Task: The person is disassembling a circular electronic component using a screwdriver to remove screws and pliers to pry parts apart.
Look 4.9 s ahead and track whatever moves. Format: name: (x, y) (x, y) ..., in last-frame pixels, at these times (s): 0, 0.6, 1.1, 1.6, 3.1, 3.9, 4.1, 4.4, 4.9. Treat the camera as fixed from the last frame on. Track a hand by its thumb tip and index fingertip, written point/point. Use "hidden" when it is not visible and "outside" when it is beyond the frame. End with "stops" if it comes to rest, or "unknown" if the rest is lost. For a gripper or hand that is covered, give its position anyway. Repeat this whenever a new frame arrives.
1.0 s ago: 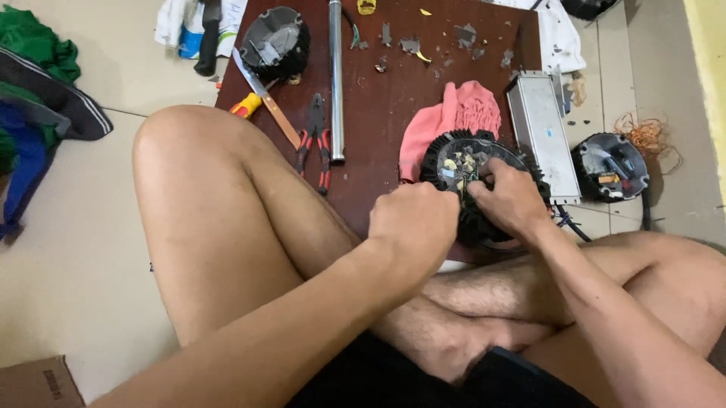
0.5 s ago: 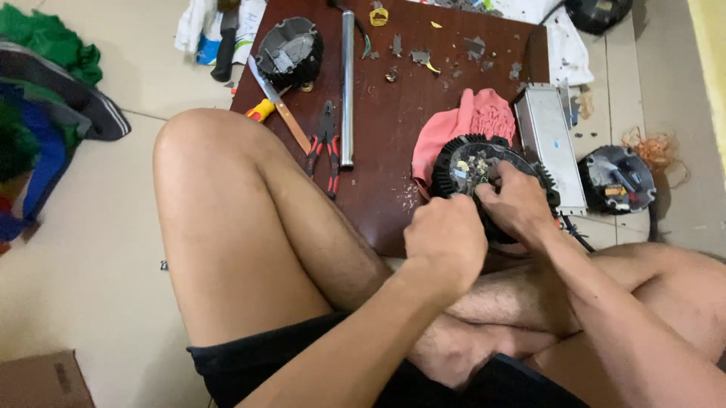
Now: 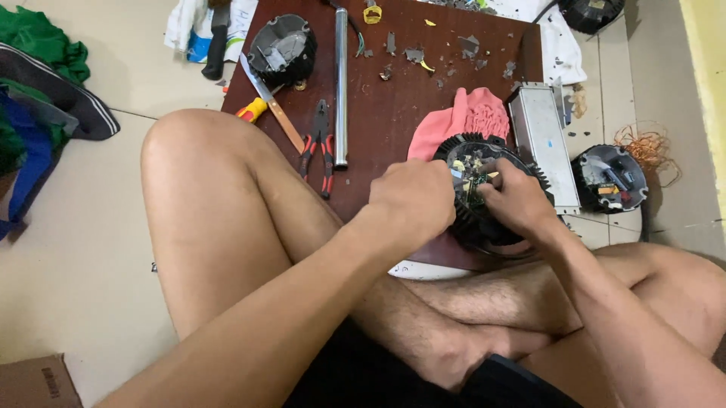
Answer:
thin metal screwdriver: hidden hidden hidden (474, 200) hidden (434, 183) (432, 199) (431, 206) (463, 201)
left hand: (436, 197)/(436, 197) (453, 211)/(445, 209) (437, 221)/(446, 226) (443, 245)/(454, 252) (428, 170)/(434, 179) (426, 186)/(424, 184) (420, 202)/(424, 201) (420, 213)/(427, 211) (448, 225)/(454, 239)
right hand: (482, 191)/(486, 174) (488, 193)/(487, 176) (488, 195)/(486, 178) (491, 186)/(494, 180) (512, 176)/(556, 167) (521, 175)/(514, 142) (520, 171)/(510, 141) (526, 166)/(509, 139) (525, 153)/(515, 148)

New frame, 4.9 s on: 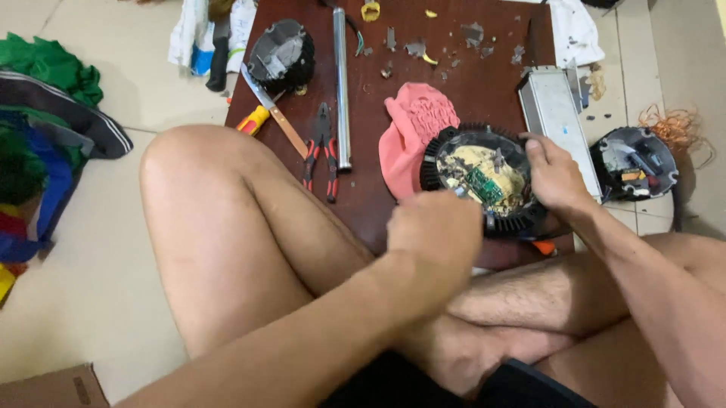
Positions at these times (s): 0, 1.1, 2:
left hand: (449, 223)/(456, 235) (426, 227)/(438, 227) (443, 185)/(438, 182)
right hand: (530, 141)/(520, 136) (518, 138)/(515, 132) (480, 158)/(519, 139)

